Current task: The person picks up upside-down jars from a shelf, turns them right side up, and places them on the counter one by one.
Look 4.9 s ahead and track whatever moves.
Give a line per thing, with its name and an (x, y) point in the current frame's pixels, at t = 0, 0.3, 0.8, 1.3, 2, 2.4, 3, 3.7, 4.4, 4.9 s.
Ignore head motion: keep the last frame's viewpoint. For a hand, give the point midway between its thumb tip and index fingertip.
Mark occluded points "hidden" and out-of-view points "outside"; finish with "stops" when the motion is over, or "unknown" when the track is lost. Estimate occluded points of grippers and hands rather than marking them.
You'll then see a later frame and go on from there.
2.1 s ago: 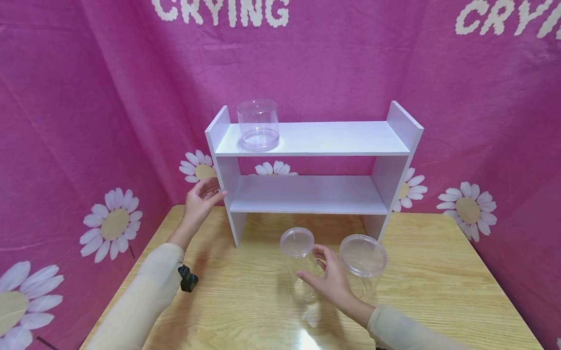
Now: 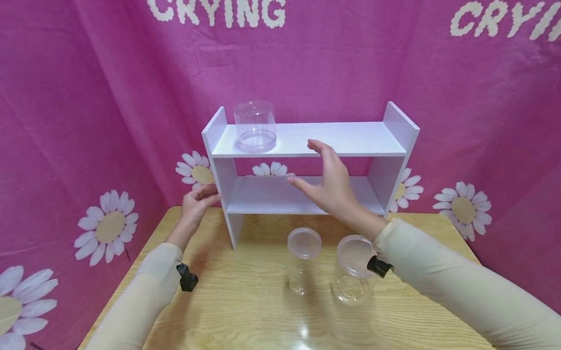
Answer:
short clear plastic jar: (255, 126) (255, 126) (255, 126) (255, 126) (255, 126) (255, 126) (248, 130) (259, 175) (290, 205) (296, 211)
right hand: (302, 160) (297, 145) (279, 132) (267, 114) (260, 111) (259, 111) (254, 115) (264, 160) (294, 191) (299, 195)

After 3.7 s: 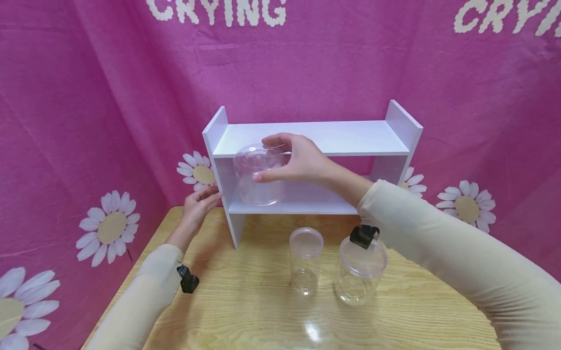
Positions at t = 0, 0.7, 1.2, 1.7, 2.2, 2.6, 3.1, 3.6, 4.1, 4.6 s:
short clear plastic jar: (259, 175) (291, 206) (297, 212) (294, 212) (285, 218) (282, 222) (278, 224) (276, 225) (281, 224) (283, 217)
left hand: (226, 189) (223, 190) (221, 189) (243, 201) (272, 217) (280, 225) (276, 226) (277, 227) (280, 225) (263, 200)
right hand: (265, 160) (295, 191) (301, 196) (300, 196) (293, 201) (291, 206) (292, 208) (287, 225) (290, 226) (294, 215)

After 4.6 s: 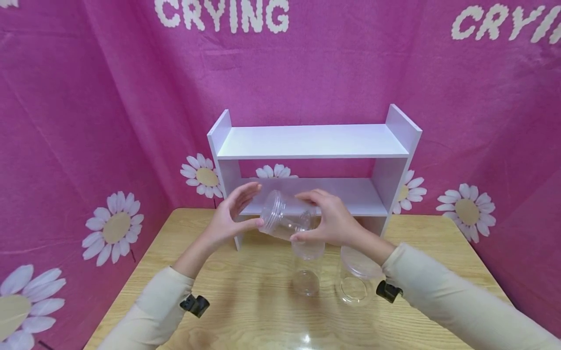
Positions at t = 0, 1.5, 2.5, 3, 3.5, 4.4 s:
short clear plastic jar: (286, 217) (267, 233) (257, 250) (256, 254) (260, 259) (261, 271)
left hand: (266, 200) (268, 222) (259, 240) (259, 244) (263, 248) (266, 262)
right hand: (296, 216) (327, 213) (394, 212) (400, 203) (398, 189) (395, 187)

